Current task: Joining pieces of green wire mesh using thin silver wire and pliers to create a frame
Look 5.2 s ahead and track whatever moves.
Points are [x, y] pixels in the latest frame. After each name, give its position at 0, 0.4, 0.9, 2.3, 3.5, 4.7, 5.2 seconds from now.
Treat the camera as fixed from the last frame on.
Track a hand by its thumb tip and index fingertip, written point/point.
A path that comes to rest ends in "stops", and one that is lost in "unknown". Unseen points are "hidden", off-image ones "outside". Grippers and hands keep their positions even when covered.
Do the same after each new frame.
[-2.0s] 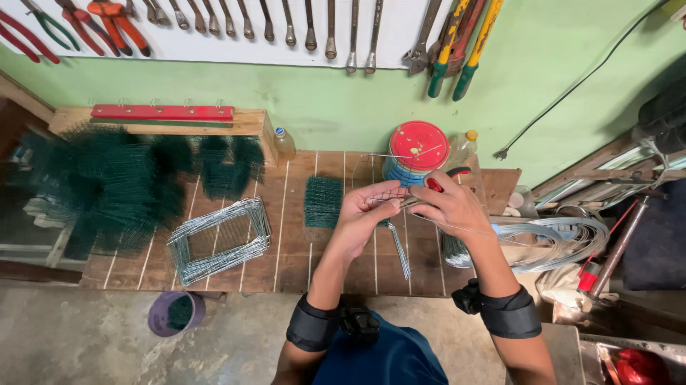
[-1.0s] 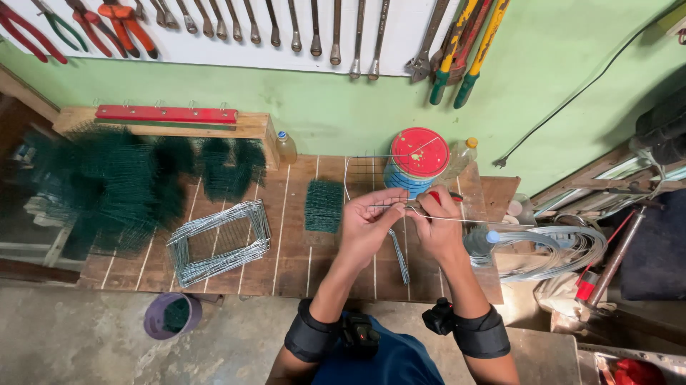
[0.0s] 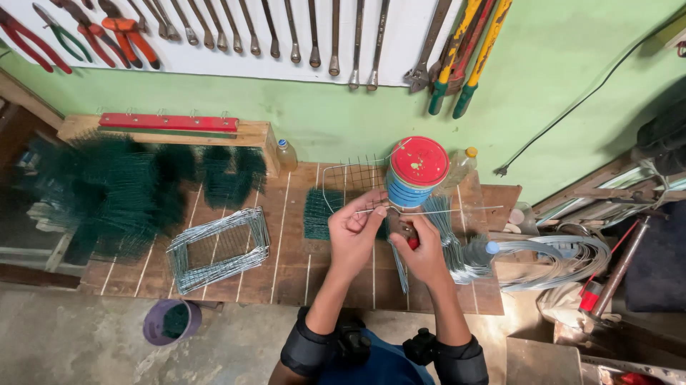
green mesh piece with bent silver wire frame: [359, 183] [363, 176] [368, 167] [319, 171] [319, 165] [318, 179] [312, 173]
small red-handled pliers: [411, 235] [417, 218] [420, 208] [360, 211] [330, 205] [326, 221] [324, 215]
left hand: [381, 209]/[380, 189] [386, 205]/[379, 179] [374, 207]/[367, 175] [319, 196]/[319, 177] [320, 190]/[320, 171] [319, 196]/[320, 185] [310, 200]/[310, 181]
right hand: [392, 236]/[403, 221] [403, 208]/[400, 203] [404, 192]/[402, 188] [348, 196]/[347, 195] [330, 200]/[328, 216] [329, 205]/[331, 225] [318, 211]/[324, 217]

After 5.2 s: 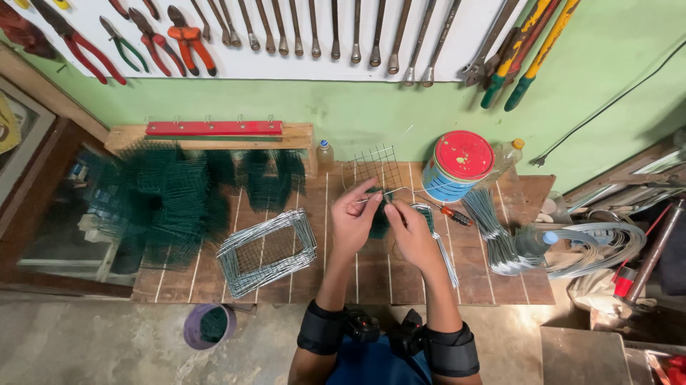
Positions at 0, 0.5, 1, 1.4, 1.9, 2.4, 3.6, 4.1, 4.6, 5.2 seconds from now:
green mesh piece with bent silver wire frame: [378, 171] [383, 174] [381, 171] [379, 181] [379, 169] [390, 177] [380, 176] [395, 196] [392, 180] [403, 177]
small red-handled pliers: [392, 212] [405, 212] [406, 211] [390, 213] [404, 210] [413, 210] [410, 218] [422, 206] stops
left hand: [378, 198]/[376, 179] [376, 197]/[380, 181] [385, 200]/[385, 179] [377, 196]/[380, 186] [376, 194]/[374, 173] [382, 200]/[384, 180] [388, 202]/[372, 174] [376, 200]/[368, 188] [378, 197]/[376, 184] [391, 206]/[392, 181]
right hand: [388, 209]/[391, 214] [391, 210]/[397, 200] [392, 208]/[397, 202] [390, 206]/[390, 223] [388, 208]/[396, 192] [394, 213]/[402, 200] [394, 209]/[399, 200] [415, 192]/[421, 204] [423, 192]/[416, 195] [423, 189]/[418, 201]

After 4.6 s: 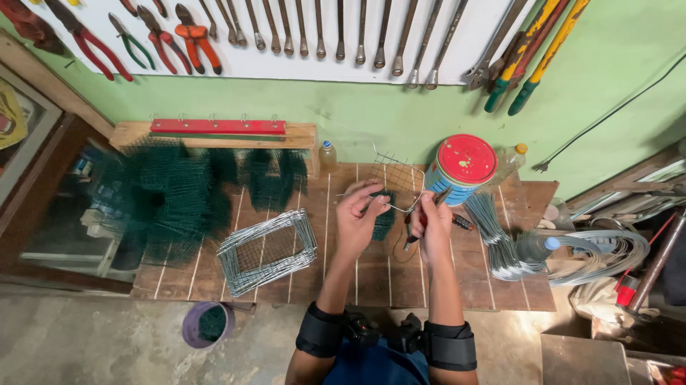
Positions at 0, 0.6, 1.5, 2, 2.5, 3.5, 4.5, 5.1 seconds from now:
green mesh piece with bent silver wire frame: [397, 182] [407, 179] [398, 184] [403, 207] [395, 203] [388, 189] [389, 189] [388, 198]
small red-handled pliers: [424, 217] [426, 213] [430, 216] [446, 222] [431, 223] [395, 233] [392, 233] [400, 243]
left hand: [381, 199]/[381, 185] [395, 208]/[397, 183] [392, 209]/[386, 188] [370, 210]/[370, 193] [394, 228]/[400, 207] [383, 216]/[379, 188] [383, 215]/[385, 190] [392, 215]/[401, 200]
right hand: [427, 195]/[421, 198] [428, 192]/[421, 203] [420, 201]/[417, 213] [444, 206]/[439, 218] [424, 210]/[420, 218] [397, 224]/[395, 232] [396, 222]/[395, 243] [404, 223]/[399, 244]

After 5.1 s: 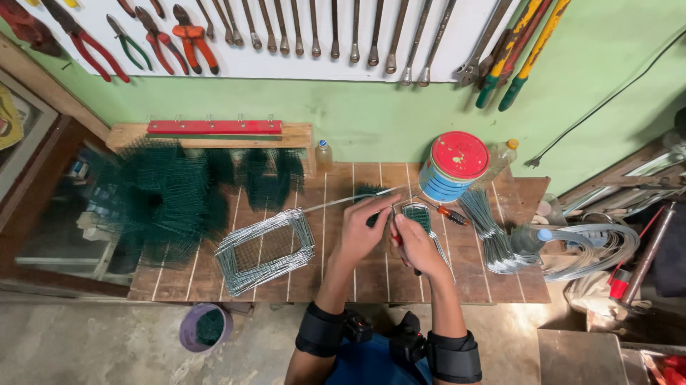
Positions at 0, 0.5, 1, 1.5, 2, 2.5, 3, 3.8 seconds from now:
small red-handled pliers: [397, 237] [395, 234] [397, 242] [412, 223] [409, 226] [409, 225] [403, 221] [408, 217]
left hand: [388, 208]/[397, 194] [388, 209]/[386, 187] [388, 209]/[399, 196] [385, 217]/[383, 186] [387, 223]/[391, 196] [386, 224]/[390, 193] [389, 216]/[389, 192] [385, 210]/[380, 182]
right hand: [400, 217]/[396, 238] [399, 215]/[395, 237] [401, 213]/[396, 238] [398, 222]/[400, 213] [396, 228]/[396, 220] [395, 227]/[396, 225] [396, 221]/[404, 227] [398, 215]/[402, 214]

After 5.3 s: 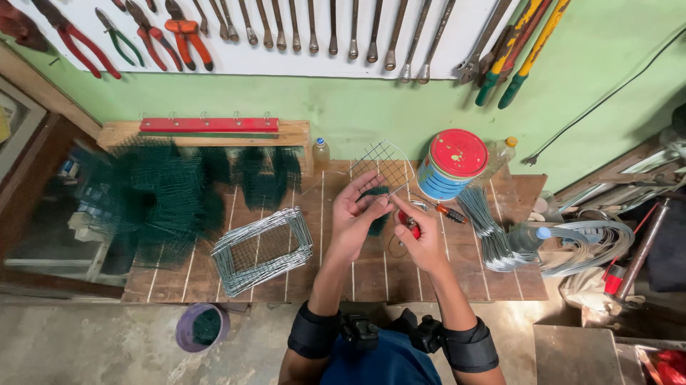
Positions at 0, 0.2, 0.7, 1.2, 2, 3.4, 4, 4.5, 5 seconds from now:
green mesh piece with bent silver wire frame: [381, 170] [381, 170] [382, 173] [381, 176] [396, 192] [402, 203] [409, 202] [413, 189] [398, 183]
small red-handled pliers: [408, 224] [410, 225] [412, 229] [411, 209] [424, 198] [428, 205] [427, 218] [423, 218] [430, 208]
left hand: [383, 201]/[374, 171] [384, 201]/[375, 172] [386, 202]/[378, 174] [383, 206]/[378, 177] [388, 222]/[393, 191] [397, 222]/[404, 194] [405, 225]/[411, 193] [408, 216]/[410, 185] [395, 211]/[393, 177]
right hand: [395, 229]/[395, 197] [392, 229]/[394, 199] [389, 233]/[392, 202] [402, 212]/[400, 200] [407, 222]/[411, 202] [406, 230]/[420, 214] [405, 230]/[418, 216] [407, 218]/[412, 205] [423, 198]/[416, 202]

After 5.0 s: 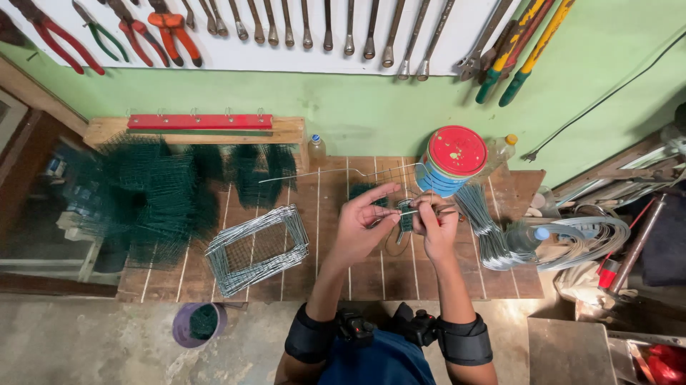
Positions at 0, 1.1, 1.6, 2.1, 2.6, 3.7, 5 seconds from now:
green mesh piece with bent silver wire frame: [399, 188] [423, 198] [441, 179] [444, 177] [443, 172] [438, 172] [437, 175]
small red-handled pliers: [431, 214] [454, 209] [470, 206] [468, 205] [471, 204] [469, 203] [468, 209]
left hand: [396, 218]/[393, 183] [409, 197]/[406, 179] [432, 206]/[423, 167] [432, 205]/[433, 181] [423, 193]/[421, 177] [424, 191]/[421, 180] [422, 195]/[418, 184]
right hand: [424, 204]/[417, 208] [452, 205]/[454, 216] [471, 190]/[465, 202] [469, 189]/[462, 199] [465, 190]/[461, 203] [459, 189]/[455, 201] [456, 192]/[452, 204]

